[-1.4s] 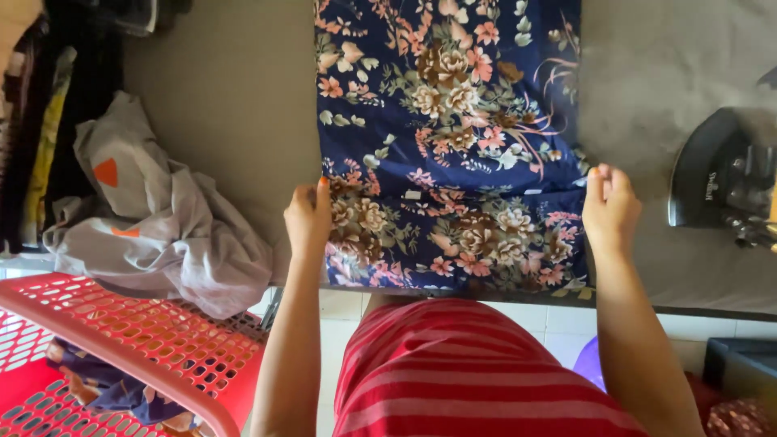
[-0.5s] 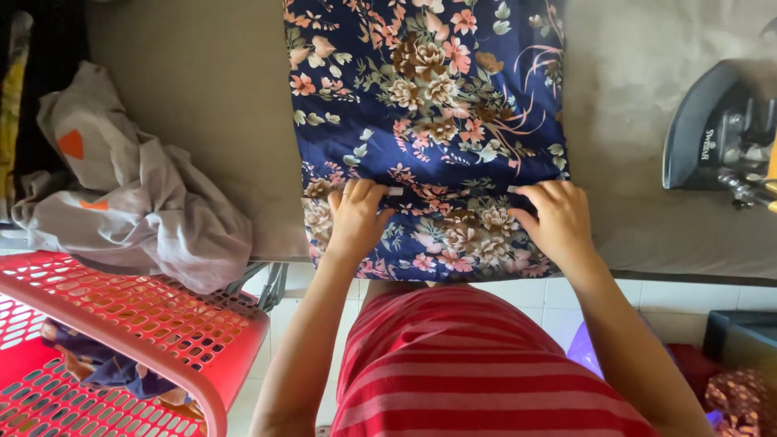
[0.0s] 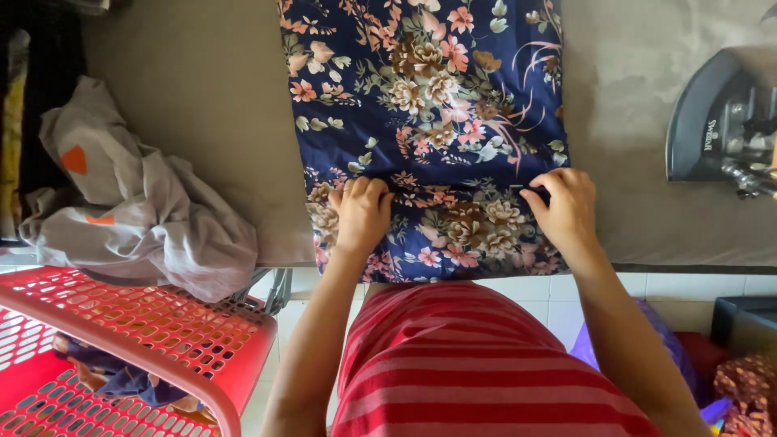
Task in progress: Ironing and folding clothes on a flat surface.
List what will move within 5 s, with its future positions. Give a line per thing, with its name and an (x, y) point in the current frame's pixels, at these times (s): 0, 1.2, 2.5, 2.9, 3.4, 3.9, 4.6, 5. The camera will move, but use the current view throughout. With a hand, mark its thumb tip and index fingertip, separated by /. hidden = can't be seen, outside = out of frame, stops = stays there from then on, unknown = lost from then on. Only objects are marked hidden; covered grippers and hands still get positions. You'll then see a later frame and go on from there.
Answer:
navy floral garment: (429, 124) (400, 140) stops
black iron with orange handle: (731, 121) (731, 121) (222, 10) (374, 109) (429, 104) outside (276, 208) (431, 185)
left hand: (393, 202)/(385, 195) (310, 164)/(285, 136) (278, 164)/(279, 174) (288, 170)/(287, 179) (287, 167)/(287, 176) (289, 166)/(286, 172) (266, 273)/(264, 265) (303, 250)/(291, 234)
right hand: (524, 194)/(535, 187) (583, 111)/(645, 83) outside (436, 109)/(423, 66) (478, 107)/(469, 54) outside (279, 208)/(229, 195) (454, 165)/(429, 126)

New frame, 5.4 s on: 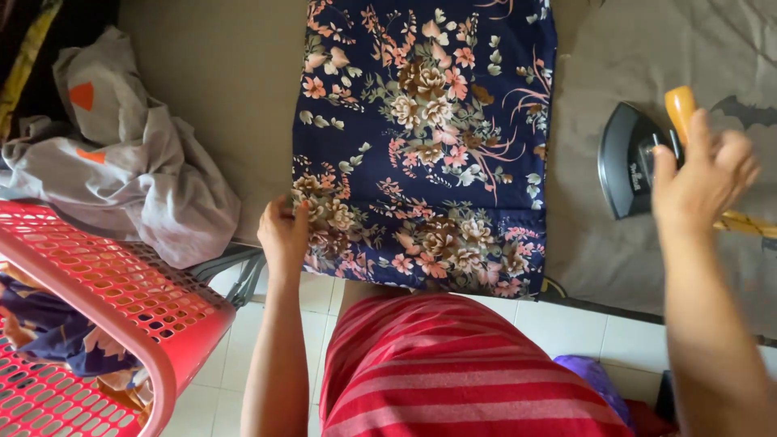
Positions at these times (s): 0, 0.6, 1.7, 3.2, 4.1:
navy floral garment: (422, 131) (436, 121) (456, 90) (451, 107) (485, 101)
black iron with orange handle: (653, 160) (677, 163) (677, 163) (459, 208) (699, 226)
left hand: (303, 207)/(285, 201) (313, 172)/(313, 183) (330, 212)/(308, 189) (308, 234)/(304, 226) (327, 232)/(330, 223)
right hand: (654, 155)/(677, 128) (564, 196)/(564, 211) (692, 174)/(733, 148) (452, 205)/(475, 198) (606, 271)/(594, 237)

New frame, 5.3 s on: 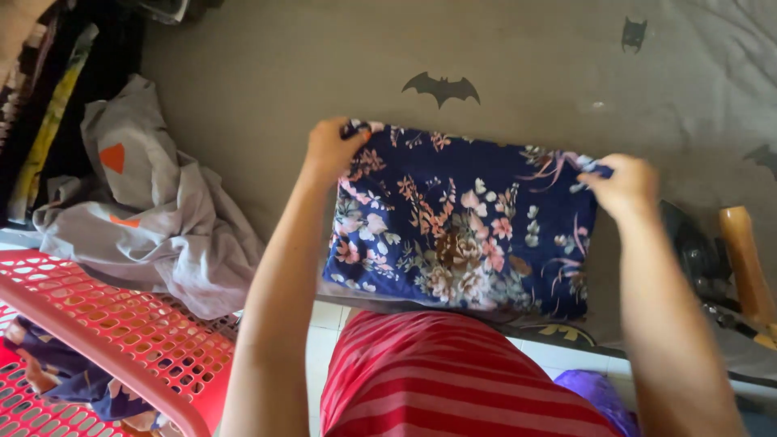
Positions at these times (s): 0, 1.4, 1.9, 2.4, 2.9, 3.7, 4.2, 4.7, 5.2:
navy floral garment: (464, 221) (449, 197) (449, 197) (449, 197) (449, 197) (449, 197) (449, 197) (461, 205) (427, 198)
black iron with orange handle: (710, 261) (710, 261) (714, 240) (440, 256) (376, 143) (543, 156) (402, 124) (460, 245) (698, 293)
left hand: (363, 135)/(357, 132) (351, 205)/(331, 176) (321, 234)/(313, 238) (322, 235)/(321, 241) (327, 238)/(328, 246) (325, 235)/(325, 240) (326, 237)/(326, 240) (342, 247)/(332, 251) (341, 218)/(338, 152)
right hand: (591, 180)/(601, 167) (556, 210)/(584, 182) (728, 234)/(749, 253) (442, 256)/(472, 245) (366, 144)/(402, 134) (552, 141)/(573, 167) (392, 111)/(424, 113) (466, 244)/(492, 244) (728, 286)/(742, 312)

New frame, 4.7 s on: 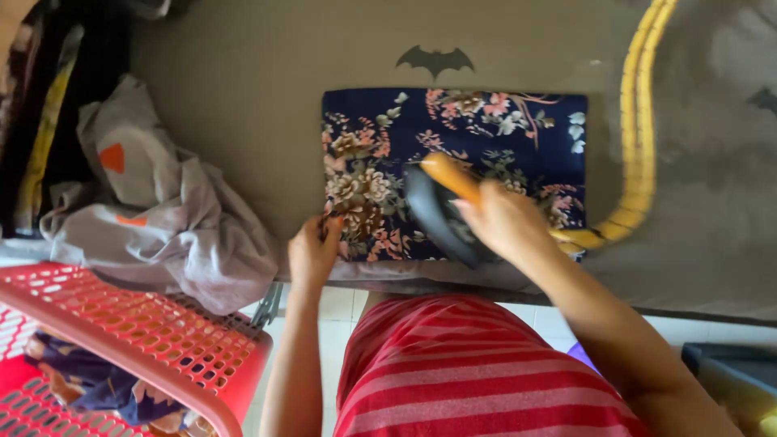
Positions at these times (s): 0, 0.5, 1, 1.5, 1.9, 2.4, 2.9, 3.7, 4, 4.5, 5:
navy floral garment: (454, 174) (419, 164) (399, 67) (438, 167) (438, 167) (438, 167) (438, 167) (438, 167) (433, 178) (395, 91) (398, 179)
black iron with orange handle: (455, 209) (698, 241) (713, 257) (700, 236) (591, 195) (330, 82) (418, 256) (675, 129) stops
left hand: (337, 223)/(328, 229) (331, 177)/(322, 112) (590, 155)/(596, 135) (434, 201)/(431, 175) (290, 215)/(275, 219) (292, 222)/(293, 225) (290, 223)/(291, 226) (392, 260)/(398, 257) (405, 251)/(409, 254) (237, 162)/(247, 170) (335, 266)/(332, 263)
right hand: (462, 207)/(488, 205) (725, 230)/(739, 256) (741, 247)/(754, 232) (730, 225)/(737, 220) (606, 191)/(633, 203) (340, 68)/(361, 54) (445, 264)/(445, 245) (687, 113)/(737, 98) (468, 98)/(477, 81) outside (491, 199)/(496, 191)

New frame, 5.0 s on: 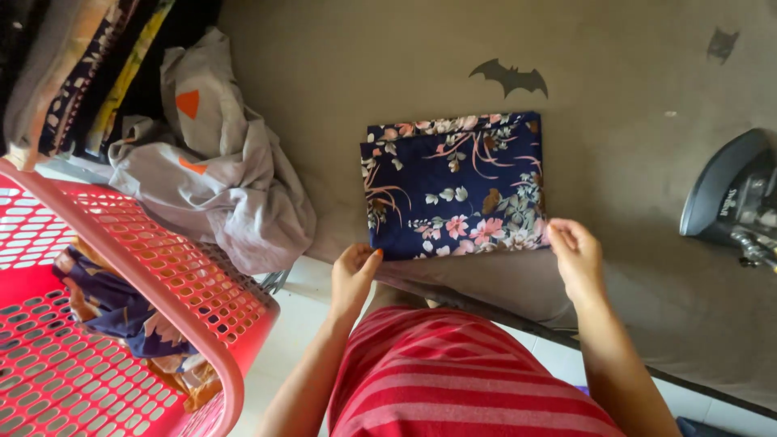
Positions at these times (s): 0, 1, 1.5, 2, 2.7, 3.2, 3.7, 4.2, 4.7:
navy floral garment: (454, 187) (452, 186) (452, 186) (452, 186) (452, 186) (431, 196) (422, 180) (422, 205) (422, 205)
black iron with orange handle: (737, 194) (737, 194) (729, 196) (429, 197) (416, 237) (692, 265) (700, 259) (641, 231) (381, 226)
left hand: (381, 254)/(376, 249) (379, 251)/(355, 230) (356, 266)/(345, 252) (350, 267)/(347, 258) (344, 254)/(347, 250) (355, 227)/(361, 213) (530, 272)/(525, 233) (378, 283)/(380, 273) (372, 288)/(372, 278)
right hand: (549, 230)/(553, 223) (659, 197)/(688, 187) (758, 181)/(761, 182) (437, 192)/(456, 168) (417, 237)/(432, 225) (717, 257)/(740, 279) (734, 248)/(745, 267) (664, 234)/(687, 245) (377, 227)/(391, 210)

